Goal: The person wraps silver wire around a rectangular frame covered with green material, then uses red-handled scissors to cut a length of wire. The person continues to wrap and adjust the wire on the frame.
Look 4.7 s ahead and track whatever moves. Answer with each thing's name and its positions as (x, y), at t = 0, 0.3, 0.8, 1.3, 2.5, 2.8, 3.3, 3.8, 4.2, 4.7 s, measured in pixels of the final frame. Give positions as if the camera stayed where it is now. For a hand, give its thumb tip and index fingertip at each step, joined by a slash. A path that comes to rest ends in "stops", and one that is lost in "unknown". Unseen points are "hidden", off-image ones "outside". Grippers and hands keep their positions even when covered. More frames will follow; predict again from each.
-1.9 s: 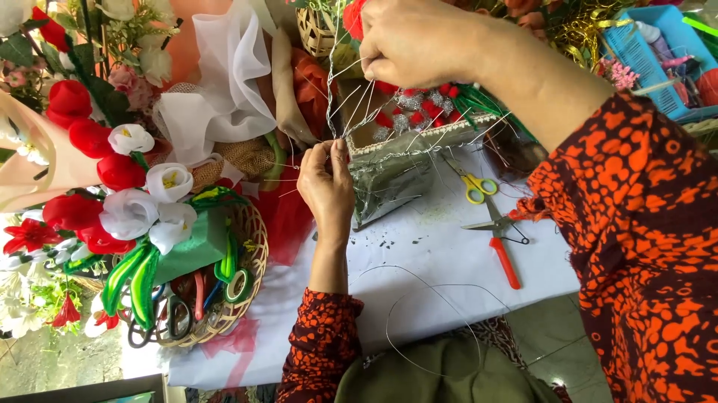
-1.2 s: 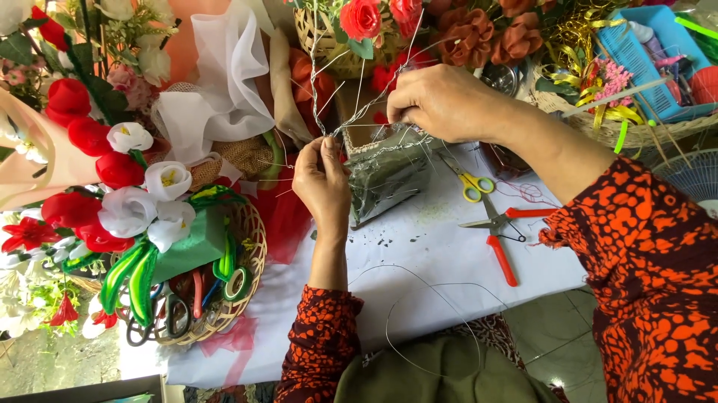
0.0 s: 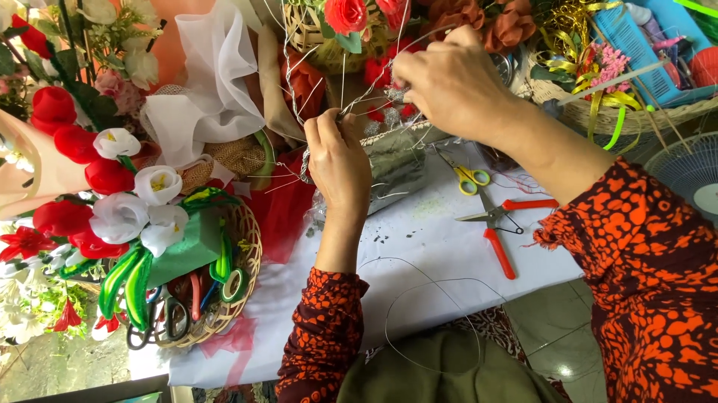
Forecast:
left hand: (345, 118)/(336, 115) (342, 117)/(334, 119) (348, 125)/(345, 122) (354, 122)/(349, 123) (350, 120)/(347, 114) (347, 118)/(346, 118) (352, 116)/(351, 110) (344, 108)/(350, 117) (363, 103)/(353, 120) (356, 103)/(351, 118)
right hand: (407, 95)/(402, 81) (423, 78)/(417, 57) (416, 73)/(410, 62) (381, 120)/(383, 105) (363, 63)/(368, 56) (380, 41)/(400, 55) (388, 89)/(388, 95) (403, 114)/(380, 109) (411, 124)/(391, 121) (408, 102)/(409, 99)

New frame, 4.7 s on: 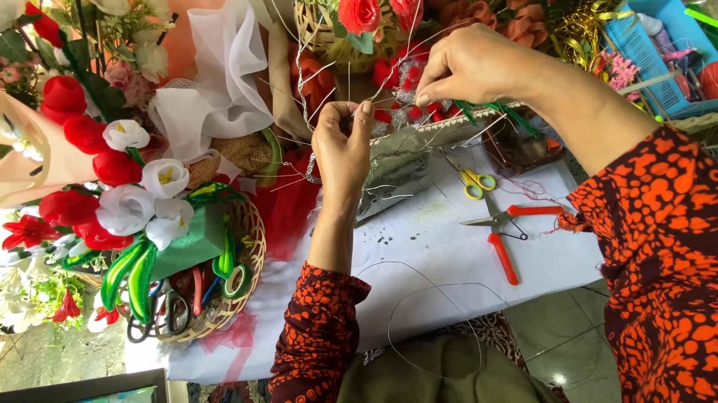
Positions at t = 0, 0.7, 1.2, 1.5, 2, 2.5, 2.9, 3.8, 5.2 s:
twisted silver wire branch frame: (368, 114) (367, 114) (379, 114) (378, 115) (377, 117) (374, 130) (380, 132) (380, 131) (374, 138)
left hand: (368, 101)/(362, 116) (361, 104)/(365, 117) (371, 108)/(374, 115) (367, 105)/(370, 112) (367, 105)/(368, 124) (376, 113)/(382, 132) (386, 120)/(392, 131) (382, 119)/(383, 130) (378, 135)/(382, 147)
right hand: (419, 103)/(421, 100) (409, 115)/(404, 103) (405, 105)/(414, 110) (415, 85)/(407, 117) (415, 124)/(419, 132) (402, 87)/(405, 91) (400, 75)/(408, 76) (411, 96)/(401, 94) (420, 121)/(412, 119)

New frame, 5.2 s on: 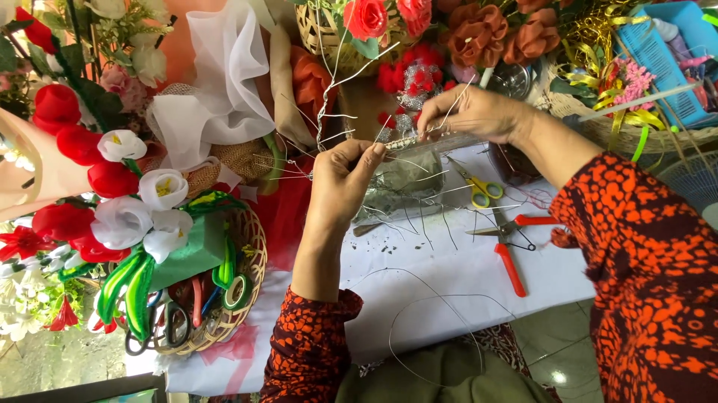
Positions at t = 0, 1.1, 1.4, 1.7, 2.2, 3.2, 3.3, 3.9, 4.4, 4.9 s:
twisted silver wire branch frame: (379, 148) (394, 143) (387, 141) (386, 140) (385, 137) (385, 139) (388, 141) (382, 140) (389, 140) (389, 136)
left hand: (384, 147)/(389, 158) (392, 136)/(394, 156) (383, 132)/(389, 150) (385, 132)/(392, 149) (379, 127)/(386, 144) (377, 127)/(383, 138) (379, 128)/(385, 139) (373, 120)/(384, 133) (384, 128)/(385, 146) (382, 128)/(383, 143)
right hand: (427, 130)/(419, 128) (416, 95)/(431, 97) (444, 39)/(425, 55) (427, 80)/(432, 77) (424, 72)/(418, 57) (413, 138)/(417, 146) (415, 150)/(421, 152) (445, 161)/(438, 167) (380, 100)/(388, 103) unknown

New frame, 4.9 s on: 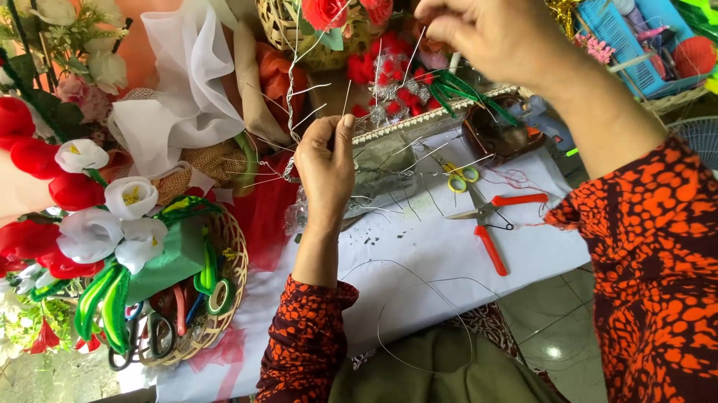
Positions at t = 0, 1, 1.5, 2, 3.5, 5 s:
twisted silver wire branch frame: (357, 125) (359, 124) (335, 130) (326, 130) (320, 139) (335, 134)
left hand: (348, 117)/(352, 133) (349, 120)/(347, 101) (305, 165)/(285, 152) (295, 149)/(294, 144) (298, 197)/(268, 195) (314, 178)/(316, 171)

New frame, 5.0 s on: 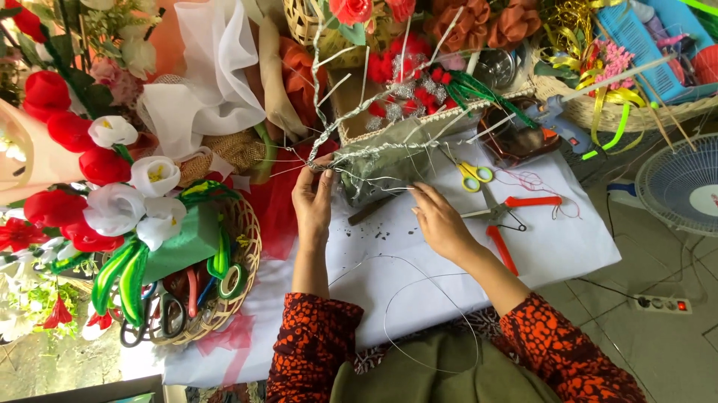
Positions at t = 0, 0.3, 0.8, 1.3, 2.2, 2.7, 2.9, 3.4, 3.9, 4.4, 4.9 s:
twisted silver wire branch frame: (353, 125) (360, 138) (358, 149) (346, 134) (344, 143) (343, 144) (341, 129) (340, 131) (348, 144) (351, 145) (354, 137)
left hand: (331, 168)/(332, 161) (330, 165)/(333, 159) (325, 171)/(329, 166) (324, 169)/(327, 164) (324, 176)/(326, 174) (322, 172)/(325, 169) (321, 173)/(326, 170) (323, 174)/(327, 171) (329, 174)/(332, 172) (335, 178)/(335, 175) (337, 174)/(337, 167)
right hand: (416, 208)/(409, 188) (418, 218)/(409, 201) (430, 204)/(440, 174) (418, 173)/(434, 140) (403, 203)/(435, 156) (394, 237)/(379, 240) (378, 251)/(372, 234) (369, 249)/(366, 232) (370, 249)/(367, 229) (421, 225)/(418, 212) (438, 199)/(449, 170)

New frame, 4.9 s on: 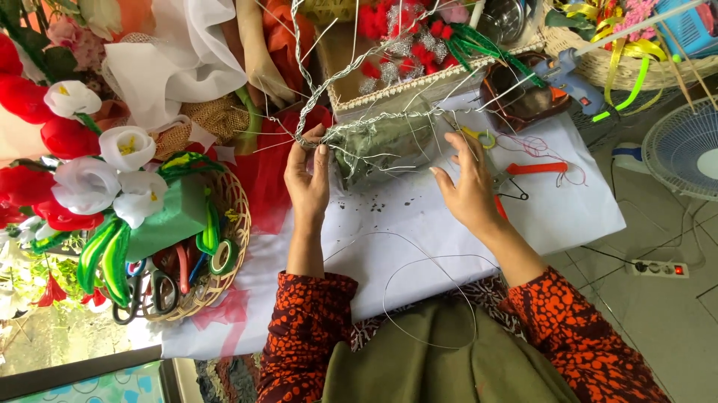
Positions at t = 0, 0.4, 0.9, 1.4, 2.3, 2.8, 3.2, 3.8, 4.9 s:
twisted silver wire branch frame: (342, 103) (347, 100) (348, 95) (347, 91) stops
right hand: (434, 170)/(447, 138) (477, 167)/(474, 168) (451, 95)/(456, 103) (447, 86)/(449, 98) (491, 119)/(490, 115) (491, 71)/(477, 66) (514, 67)/(509, 52) (505, 66)/(497, 62) (514, 52)/(532, 43)

